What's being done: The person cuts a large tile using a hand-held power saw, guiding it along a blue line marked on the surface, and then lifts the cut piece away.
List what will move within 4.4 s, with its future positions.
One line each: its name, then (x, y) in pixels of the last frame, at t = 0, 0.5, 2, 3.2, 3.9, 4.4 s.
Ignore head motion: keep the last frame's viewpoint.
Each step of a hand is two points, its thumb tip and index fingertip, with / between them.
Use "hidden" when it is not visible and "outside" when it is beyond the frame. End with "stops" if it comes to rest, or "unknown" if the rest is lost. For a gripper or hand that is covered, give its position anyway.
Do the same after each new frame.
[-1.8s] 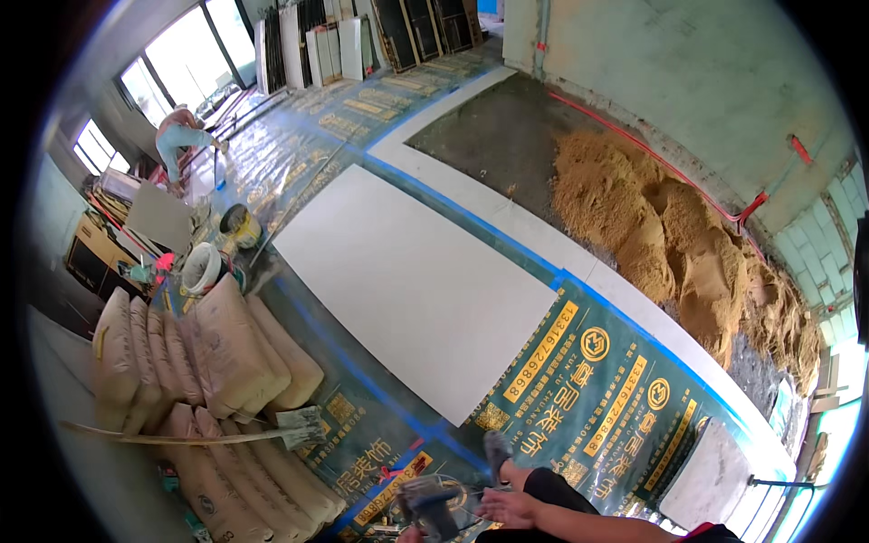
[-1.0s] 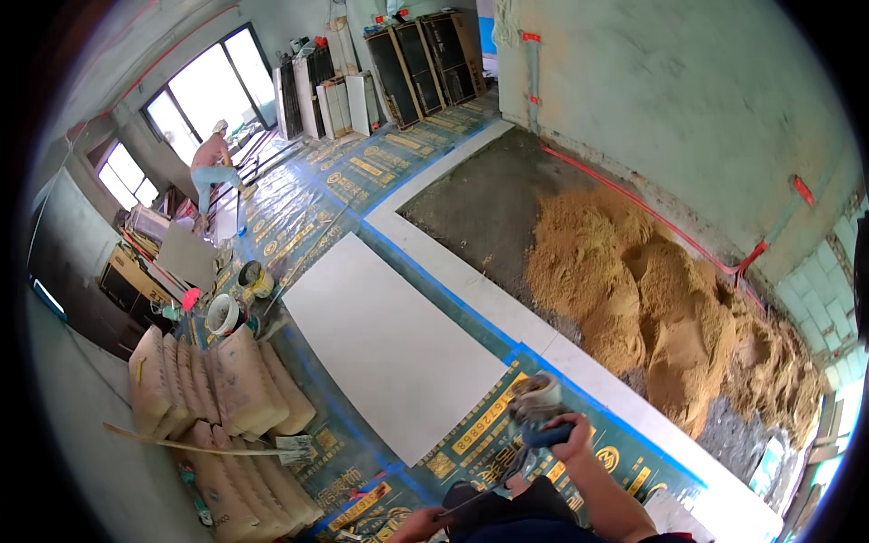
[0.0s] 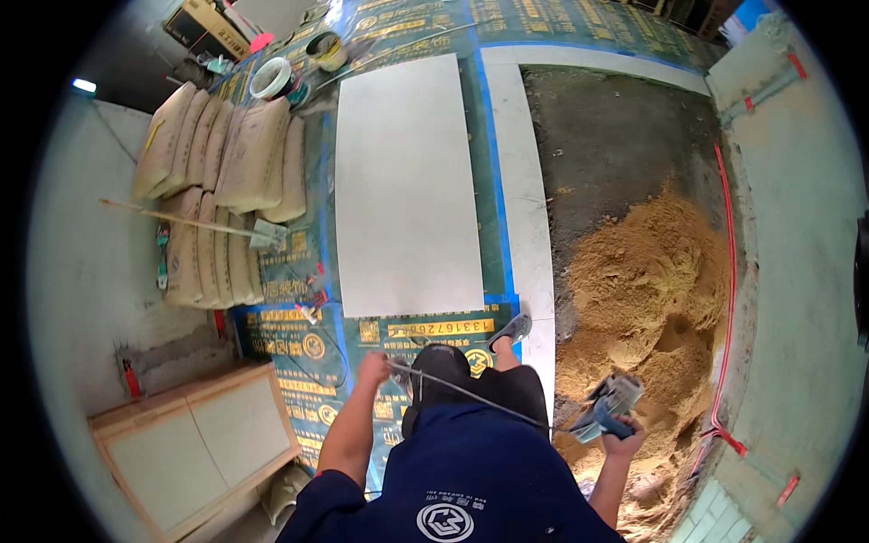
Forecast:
blue and white corded power saw: (608, 409) (679, 303) (585, 115) (497, 80) (466, 57) (461, 48)
left hand: (386, 366)/(384, 363) (308, 349)/(305, 355) (379, 340)/(378, 345) (406, 237)/(404, 242) (384, 195)/(372, 203) (384, 197)/(371, 205)
right hand: (637, 420)/(632, 422) (713, 306)/(710, 311) (594, 103)/(594, 105) (507, 72)/(508, 72) (473, 55)/(474, 53) (467, 47)/(467, 46)

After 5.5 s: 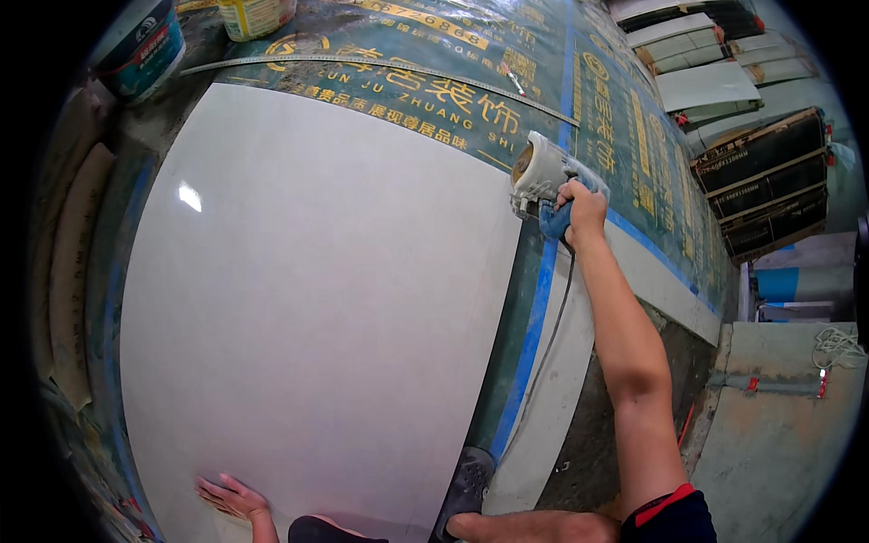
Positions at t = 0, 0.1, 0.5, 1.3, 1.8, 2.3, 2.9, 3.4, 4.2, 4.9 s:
blue and white corded power saw: (550, 183) (549, 183) (548, 183) (543, 185) (540, 185) (541, 188) (540, 190) (538, 195) stops

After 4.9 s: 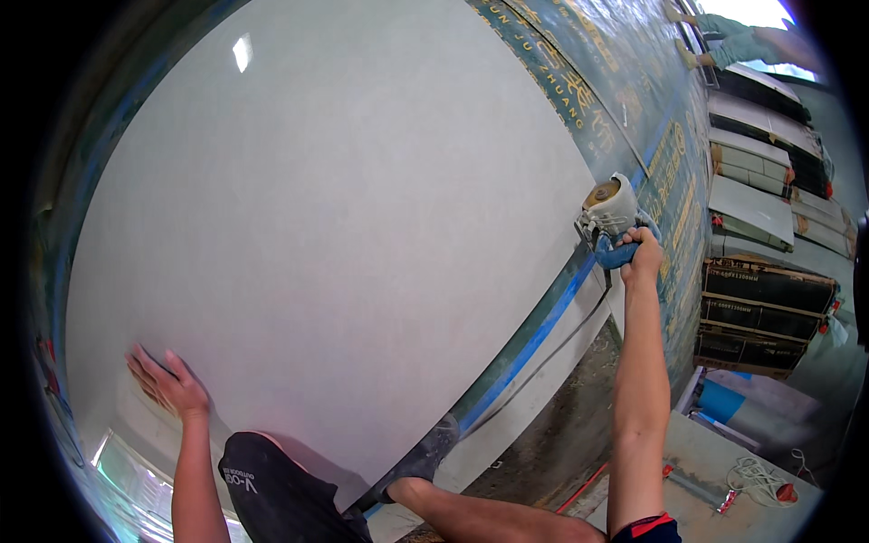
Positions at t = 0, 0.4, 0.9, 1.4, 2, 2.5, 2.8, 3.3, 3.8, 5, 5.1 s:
blue and white corded power saw: (612, 219) (612, 224) (609, 225) (607, 228) (605, 230) (605, 233) (605, 231) (606, 230) (605, 231) stops
right hand: (635, 230)/(635, 230) (636, 235)/(634, 233) (634, 237)/(632, 235) (632, 240)/(630, 238) stops

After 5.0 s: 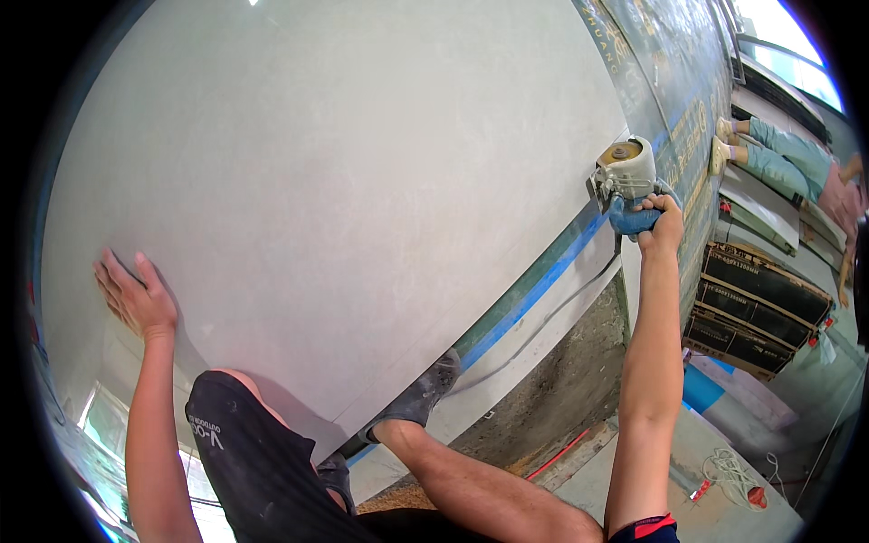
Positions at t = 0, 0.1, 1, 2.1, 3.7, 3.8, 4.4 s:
blue and white corded power saw: (629, 183) (628, 183) (630, 187) (630, 191) (622, 200) stops

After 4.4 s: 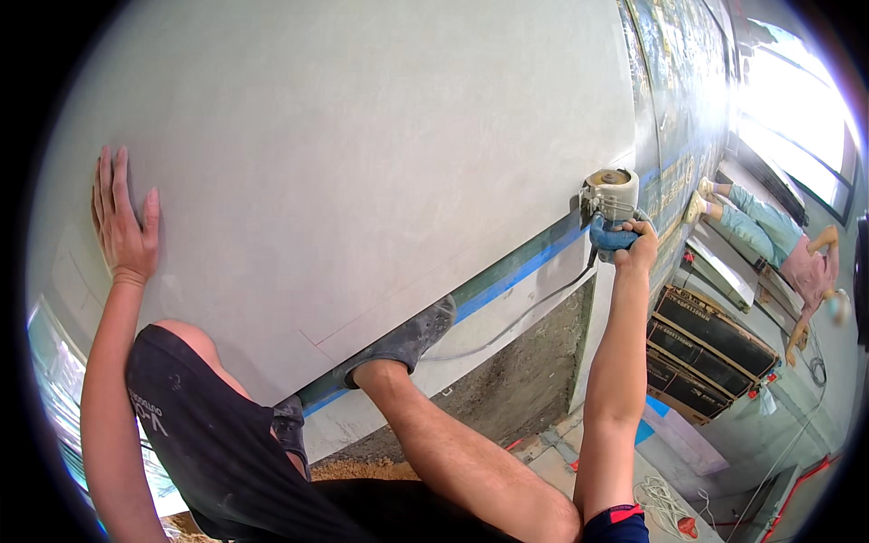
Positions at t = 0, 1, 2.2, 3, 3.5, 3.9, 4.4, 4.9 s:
blue and white corded power saw: (612, 212) (609, 213) (603, 217) stops
right hand: (634, 223)/(634, 218) (631, 224)/(632, 220) (625, 230)/(627, 227) (621, 236)/(623, 231) (619, 237)/(622, 233) (619, 238)/(622, 236) (621, 238)/(624, 237) (626, 238)/(628, 236)

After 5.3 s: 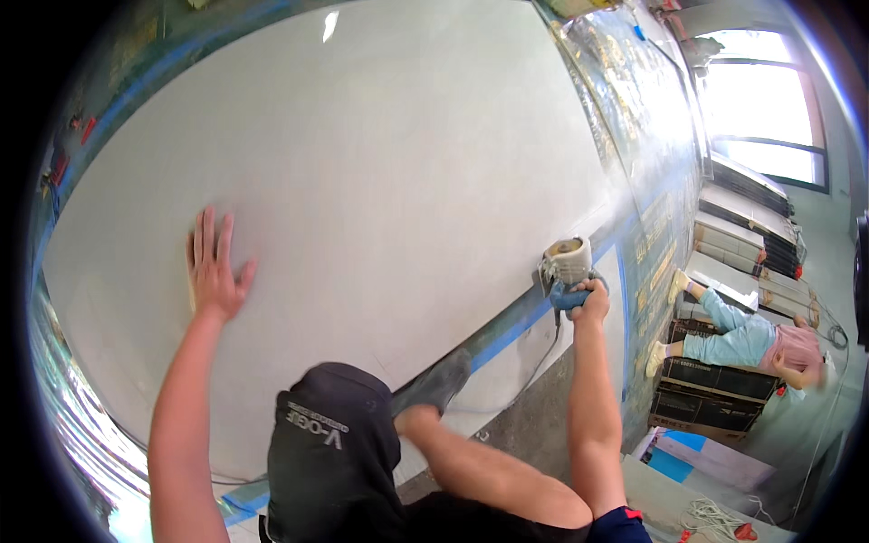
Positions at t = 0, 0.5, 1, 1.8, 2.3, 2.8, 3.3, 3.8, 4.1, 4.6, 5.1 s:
left hand: (245, 255)/(227, 211) (221, 259)/(199, 221) (224, 251)/(202, 211) (226, 241)/(204, 204) unknown

